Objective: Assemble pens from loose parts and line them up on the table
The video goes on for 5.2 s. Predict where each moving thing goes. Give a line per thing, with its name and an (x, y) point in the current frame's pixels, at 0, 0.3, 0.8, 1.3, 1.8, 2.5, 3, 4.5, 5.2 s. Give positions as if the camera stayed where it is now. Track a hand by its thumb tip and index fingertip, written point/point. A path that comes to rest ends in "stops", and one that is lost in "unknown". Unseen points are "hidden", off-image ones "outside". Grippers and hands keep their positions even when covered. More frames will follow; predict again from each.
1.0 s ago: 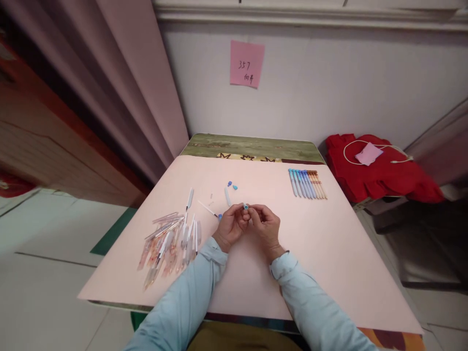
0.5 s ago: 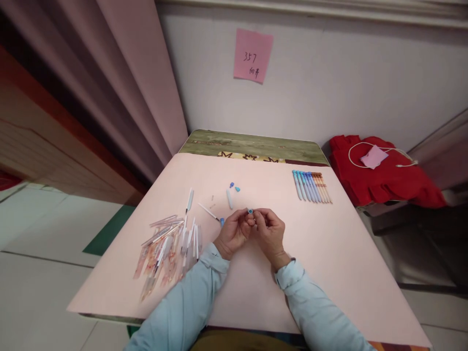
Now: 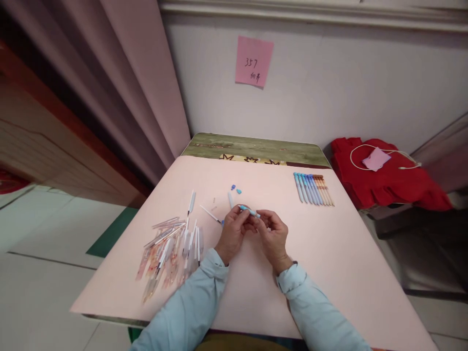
turquoise upper pen barrel: (249, 210) (252, 210) (252, 210) (250, 210) (255, 212) (243, 221) (235, 233) (248, 211) (250, 214)
tiny metal pen spring: (214, 207) (214, 207) (214, 207) (214, 207) (214, 207) (214, 207) (214, 207) (265, 216) (258, 219)
left hand: (250, 211)/(250, 212) (249, 210)/(249, 206) (244, 207)/(245, 209) (246, 209)/(244, 209) (250, 210)/(249, 208) (240, 215)/(241, 216) (232, 228)/(239, 229) (247, 214)/(248, 212) (249, 215)/(250, 212)
right hand: (255, 219)/(258, 214) (260, 215)/(260, 212) (261, 216)/(262, 212) (259, 216)/(261, 213) (261, 216)/(263, 213) (238, 210)/(236, 208) (216, 205)/(213, 206) (270, 219)/(271, 219) (262, 222)/(260, 224)

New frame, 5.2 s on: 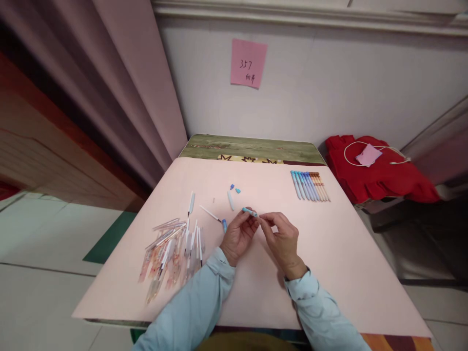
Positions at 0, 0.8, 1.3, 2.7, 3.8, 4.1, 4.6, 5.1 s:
turquoise upper pen barrel: (249, 212) (250, 213) (253, 214) (253, 212) (251, 210) (253, 211) (233, 243) (164, 214)
tiny metal pen spring: (258, 216) (258, 215) (264, 198) (253, 189) (258, 211) hidden hidden hidden
left hand: (249, 213)/(250, 210) (250, 213)/(250, 211) (253, 213)/(254, 211) (253, 214)/(253, 210) (251, 212)/(251, 209) (252, 213)/(253, 210) (233, 244)/(234, 238) (163, 220)/(161, 215)
right hand: (262, 219)/(260, 221) (260, 217)/(261, 216) (265, 199)/(264, 200) (254, 189)/(253, 188) (262, 215)/(259, 212) (267, 214)/(265, 209) (243, 229)/(242, 228) (243, 209)/(241, 212)

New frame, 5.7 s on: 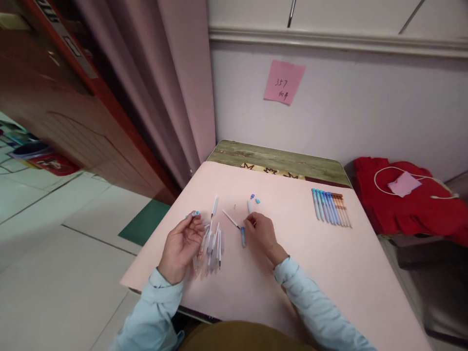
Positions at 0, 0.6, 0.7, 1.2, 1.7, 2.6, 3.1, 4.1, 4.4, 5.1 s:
turquoise upper pen barrel: (195, 214) (197, 215) (195, 215) (231, 237) (228, 229) (228, 229) (232, 235) (245, 249) (247, 247) (253, 255)
pale blue lower pen barrel: (249, 207) (249, 207) (249, 207) (249, 207) (249, 207) (249, 207) (249, 207) (252, 247) (254, 249) (261, 259)
white ink refill: (231, 218) (235, 209) (241, 203) (258, 212) (274, 217) (261, 223) (255, 206) (268, 255) (272, 238) (255, 221)
left hand: (194, 218)/(193, 214) (194, 219)/(193, 217) (194, 219)/(193, 217) (230, 238)/(231, 236) (227, 230)/(227, 228) (228, 228)/(230, 226) (232, 234)/(231, 233) (248, 247)/(249, 245) (251, 247)/(250, 246) (257, 255)/(258, 255)
right hand: (247, 221)/(247, 223) (240, 214)/(240, 217) (248, 210)/(247, 213) (257, 218)/(257, 213) (272, 214)/(272, 223) (263, 228)/(264, 232) (252, 215)/(254, 215) (254, 255)/(262, 260) (263, 230)/(262, 238) (253, 214)/(251, 203)

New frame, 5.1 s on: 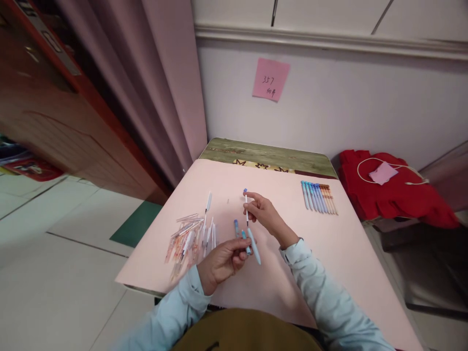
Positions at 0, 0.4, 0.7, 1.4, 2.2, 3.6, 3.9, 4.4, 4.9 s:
turquoise upper pen barrel: (246, 243) (246, 243) (245, 241) (242, 219) (235, 215) (238, 214) (239, 211) stops
pale blue lower pen barrel: (254, 246) (255, 248) (254, 245) (258, 220) (259, 227) stops
white ink refill: (247, 212) (246, 214) (247, 223) (250, 207) hidden hidden hidden hidden hidden
left hand: (249, 243)/(250, 242) (251, 244)/(251, 244) (250, 241)/(250, 240) (245, 218)/(247, 217) (244, 218)/(244, 214) (247, 216)/(247, 218) stops
right hand: (244, 205)/(242, 196) (243, 211)/(240, 202) (241, 213)/(240, 216) (258, 228)/(259, 229) (267, 233)/(263, 230) (264, 232)/(262, 236) (264, 229)/(256, 244) (266, 229)/(260, 243) (266, 231)/(261, 242)

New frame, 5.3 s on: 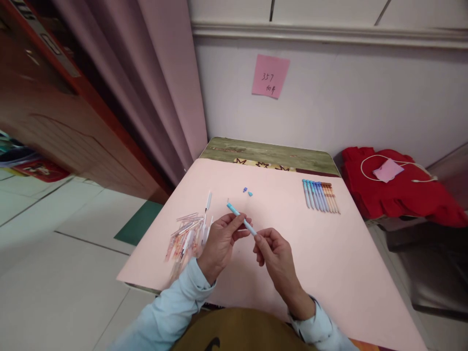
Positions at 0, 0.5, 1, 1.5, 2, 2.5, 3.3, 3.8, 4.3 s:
turquoise upper pen barrel: (235, 212) (238, 214) (236, 213) (240, 214) (240, 215) (244, 217) (233, 220) (244, 219) (247, 224)
pale blue lower pen barrel: (253, 232) (257, 236) (254, 234) (252, 239) (254, 237) (253, 240) (224, 252) (232, 240) (235, 243)
turquoise pen push cap: (250, 194) (250, 194) (250, 194) (250, 194) (250, 194) (250, 194) (250, 194) (255, 206) (258, 213)
left hand: (245, 216)/(246, 218) (248, 220)/(250, 223) (247, 219)/(248, 221) (249, 222)/(251, 226) (247, 222)/(254, 225) (251, 225)/(256, 231) (232, 227)/(238, 223) (241, 227)/(245, 226) (245, 233)/(248, 230)
right hand: (256, 235)/(257, 239) (261, 230)/(255, 244) (259, 235)/(255, 246) (253, 240)/(250, 250) (252, 240)/(251, 245) (256, 239)/(247, 251) (249, 195)/(250, 193) (259, 204)/(258, 203) (261, 207)/(259, 207)

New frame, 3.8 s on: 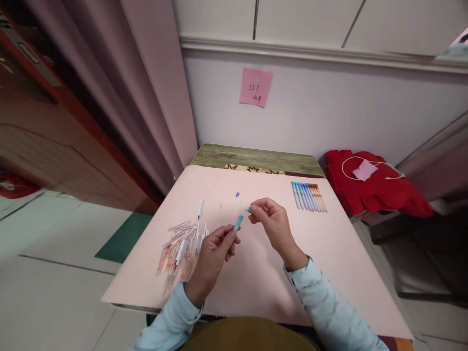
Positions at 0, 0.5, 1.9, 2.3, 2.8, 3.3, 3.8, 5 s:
turquoise upper pen barrel: (238, 223) (242, 228) (256, 231) (256, 226) (269, 236) (268, 234) (279, 231) (268, 235)
pale blue lower pen barrel: (228, 245) (231, 248) (252, 261) (261, 255) (272, 270) (270, 255) (280, 252) (274, 259)
turquoise pen push cap: (249, 209) (251, 214) (258, 217) (254, 212) (267, 222) (266, 222) (252, 218) (264, 220)
left hand: (236, 231)/(240, 230) (241, 237)/(243, 234) (256, 242)/(259, 239) (261, 238)/(256, 229) (277, 234)/(270, 220) (273, 234)/(268, 218) (251, 222)/(252, 217) (266, 220)/(265, 217)
right hand: (252, 207)/(251, 206) (254, 210)/(253, 210) (272, 220)/(267, 218) (258, 259)/(259, 260) (270, 268)/(271, 275) (271, 263)/(269, 262) (279, 254)/(278, 252) (276, 267)/(273, 265)

